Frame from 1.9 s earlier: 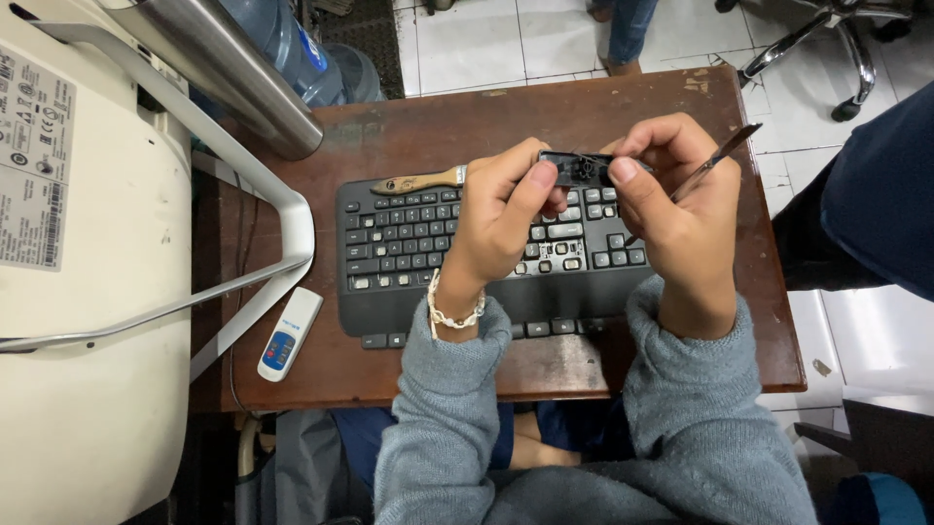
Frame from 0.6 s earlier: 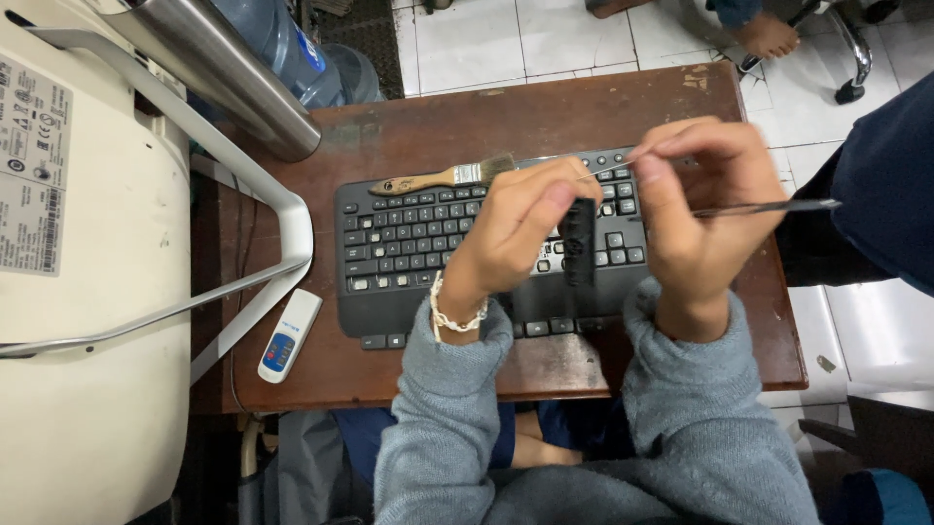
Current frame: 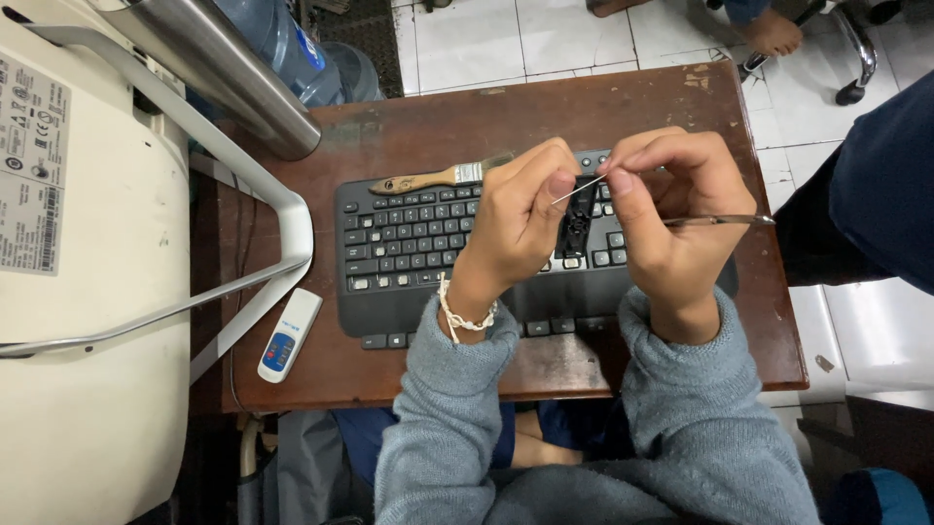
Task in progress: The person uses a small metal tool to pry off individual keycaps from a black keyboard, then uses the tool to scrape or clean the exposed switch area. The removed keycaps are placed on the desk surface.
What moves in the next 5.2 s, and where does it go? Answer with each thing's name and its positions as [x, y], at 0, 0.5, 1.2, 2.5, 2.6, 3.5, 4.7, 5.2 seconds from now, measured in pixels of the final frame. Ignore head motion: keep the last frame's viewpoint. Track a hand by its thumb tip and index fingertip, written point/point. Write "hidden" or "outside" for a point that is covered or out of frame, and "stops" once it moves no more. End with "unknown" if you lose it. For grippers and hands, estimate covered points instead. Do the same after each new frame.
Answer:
long black keycap: [579, 219] [585, 214] [590, 177] [580, 167] [581, 163] [542, 155] [554, 148] [561, 148]
thin metal stabilizer wire: [578, 190] [569, 183] [589, 163] [574, 156] [577, 157] [576, 132] [575, 141] [559, 147]
slim metal pry tool: [693, 220] [681, 225] [698, 217] [652, 221] [659, 224] [659, 184] stops
left hand: [565, 174]/[569, 200] [511, 197]/[589, 189] [587, 182]/[590, 151] [567, 155]/[585, 154] [568, 156]/[584, 153] [518, 135]/[566, 121] [554, 151]/[569, 130] [559, 156]/[579, 145]
right hand: [617, 167]/[636, 166] [610, 168]/[628, 170] [633, 151]/[652, 159] [608, 152]/[624, 163] [610, 156]/[627, 168] [605, 124]/[615, 134] [610, 142]/[624, 137] [596, 137]/[600, 148]

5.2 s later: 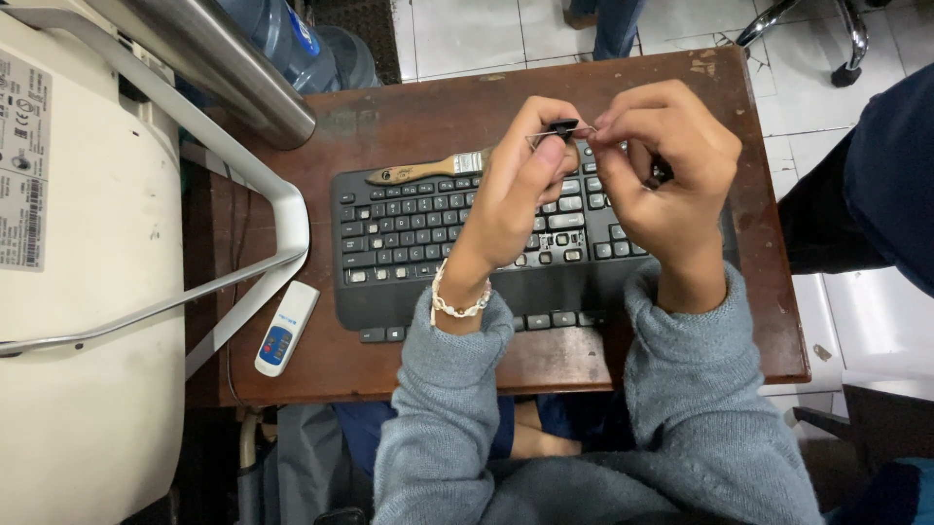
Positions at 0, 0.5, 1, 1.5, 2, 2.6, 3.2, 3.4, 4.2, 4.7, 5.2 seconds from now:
long black keycap: [562, 134] [553, 144] [569, 146] [569, 140] [570, 143] [573, 138] [578, 136] [577, 136] [561, 139] [571, 194] [541, 149]
thin metal stabilizer wire: [560, 133] [553, 122] [573, 146] [579, 139] hidden hidden [584, 135] [588, 126] [590, 126] [597, 205] [589, 223]
slim metal pry tool: [660, 174] [628, 195] [663, 165] [662, 165] [653, 160] [650, 163] [673, 157] [677, 161] [674, 170] [692, 197] [663, 217]
left hand: [560, 143]/[581, 131] [551, 131]/[570, 123] [574, 158]/[595, 120] [573, 148]/[599, 115] [576, 149]/[591, 128] [580, 147]/[592, 119] [561, 146]/[599, 123] [561, 146]/[599, 120] [546, 139]/[574, 113] [582, 208]/[598, 195] [548, 161]/[564, 152]
right hand: [599, 122]/[603, 134] [591, 139]/[589, 139] [607, 116]/[616, 117] [616, 119]/[613, 114] [621, 127]/[614, 119] [621, 131]/[598, 104] [610, 120]/[610, 122] [615, 118]/[615, 121] [613, 123]/[612, 124] [605, 175]/[610, 168] [619, 149]/[615, 123]

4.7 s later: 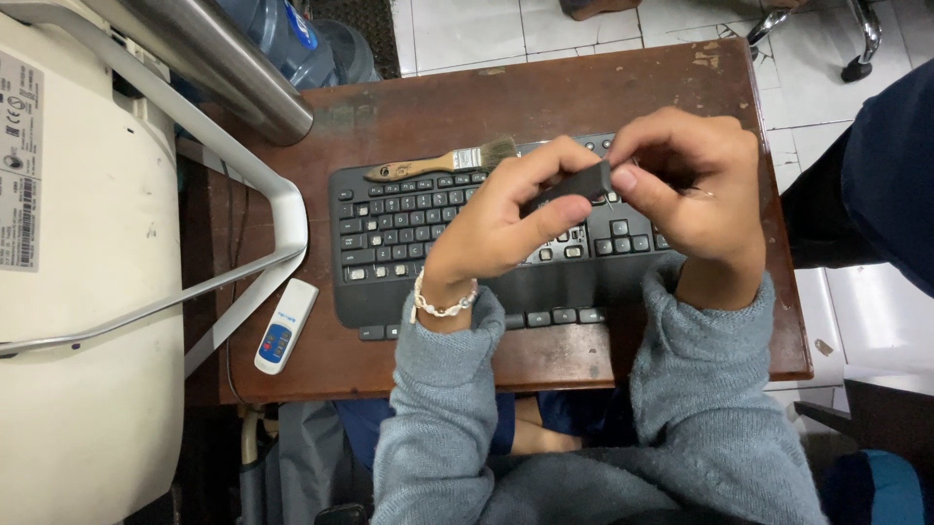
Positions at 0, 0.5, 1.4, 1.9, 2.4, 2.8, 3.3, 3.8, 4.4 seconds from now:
long black keycap: [574, 188] [543, 142] [552, 226] [544, 238] [546, 239] [553, 244] [556, 240] [549, 232] [552, 230]
thin metal stabilizer wire: [600, 200] [591, 218] [583, 237] [576, 234] [579, 236] hidden hidden hidden hidden
slim metal pry tool: [698, 191] [667, 211] [634, 233] [628, 249] [639, 251] [636, 251] [620, 240] stops
left hand: [585, 203]/[601, 190] [551, 155]/[567, 145] [561, 240]/[556, 217] [547, 250]/[546, 234] [545, 252]/[545, 236] [546, 255]/[550, 239] [546, 252]/[549, 241] [543, 246]/[544, 232] [542, 245]/[546, 231]
right hand: [609, 168]/[613, 162] [622, 142]/[619, 115] [602, 239]/[600, 236] [593, 248]/[598, 243] [591, 246]/[596, 244] [592, 245]/[597, 245] [590, 242]/[601, 243] [588, 241]/[598, 240] [589, 242]/[593, 233]

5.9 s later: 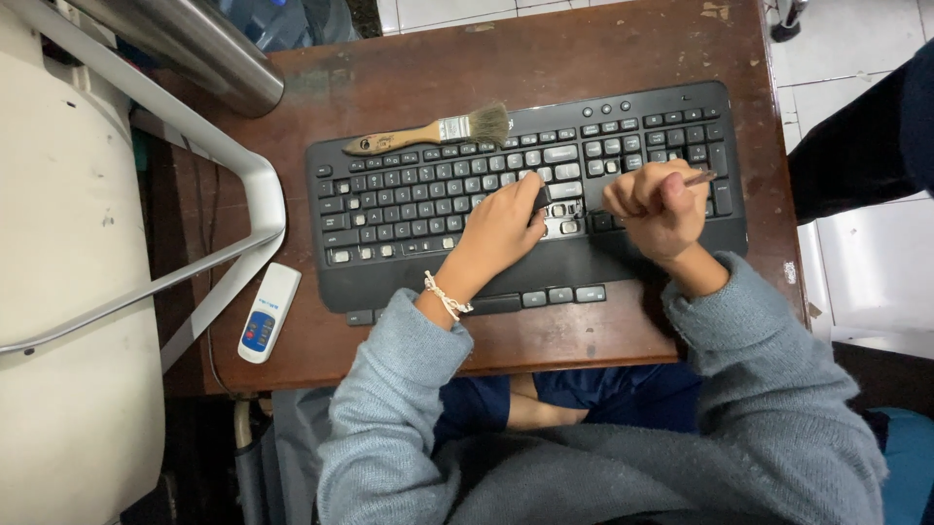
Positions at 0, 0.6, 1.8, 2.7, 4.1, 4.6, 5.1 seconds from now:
slim metal pry tool: [654, 195] [653, 205] [646, 212] [687, 178] [647, 202] [661, 198] [649, 195]
right hand: [672, 173]/[656, 212] [666, 191]/[653, 231] [659, 205]/[647, 238] [656, 157]/[653, 125] [594, 205]/[604, 203] stops

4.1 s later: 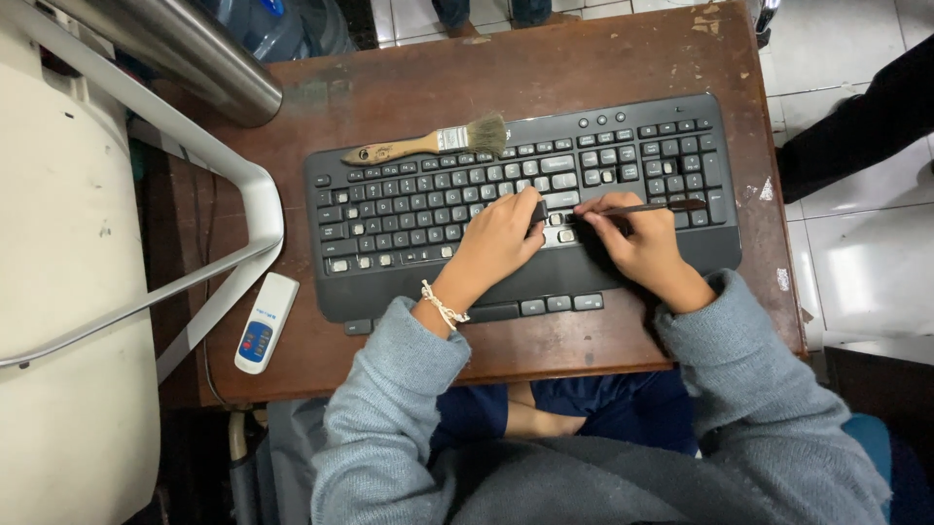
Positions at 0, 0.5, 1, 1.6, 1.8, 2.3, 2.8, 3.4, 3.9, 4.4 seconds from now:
slim metal pry tool: [636, 209] [650, 204] [638, 201] [627, 205] [614, 207] [588, 208] [640, 174] [618, 200] [613, 192] [603, 197]
right hand: [585, 211]/[595, 209] [591, 213]/[603, 211] [585, 213]/[597, 211] [580, 212]/[591, 210] [574, 218]/[580, 215] [569, 218]/[573, 217] [587, 195]/[589, 202] [598, 199]/[597, 195] [579, 201]/[585, 199] [567, 208]/[573, 206]

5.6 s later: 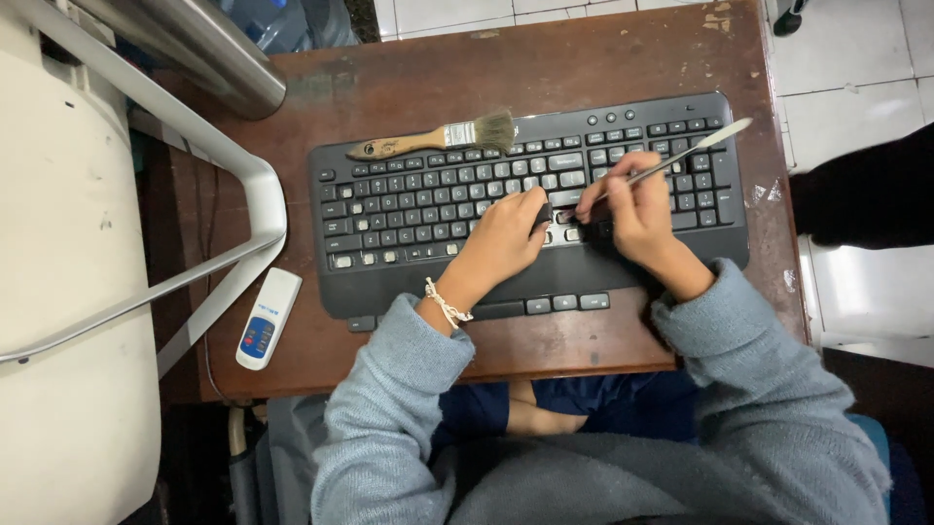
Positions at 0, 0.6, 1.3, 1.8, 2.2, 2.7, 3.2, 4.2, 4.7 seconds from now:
slim metal pry tool: [657, 168] [637, 177] [667, 174] [665, 179] [672, 174] [617, 196] [603, 190] [642, 157] [607, 208]
left hand: [541, 224]/[536, 219] [547, 228]/[535, 206] [555, 221]/[531, 195] [550, 230]/[530, 201] [549, 229]/[530, 199] [543, 219]/[530, 197] [544, 216]/[531, 199] [560, 216]/[567, 187] [574, 233]/[564, 202]
right hand: [615, 178]/[613, 173] [618, 180]/[615, 176] [630, 180]/[623, 175] [622, 182]/[613, 182] [629, 177]/[619, 174] [600, 212]/[612, 199] [594, 214]/[618, 211] [629, 172]/[608, 176] [575, 215]/[578, 199]

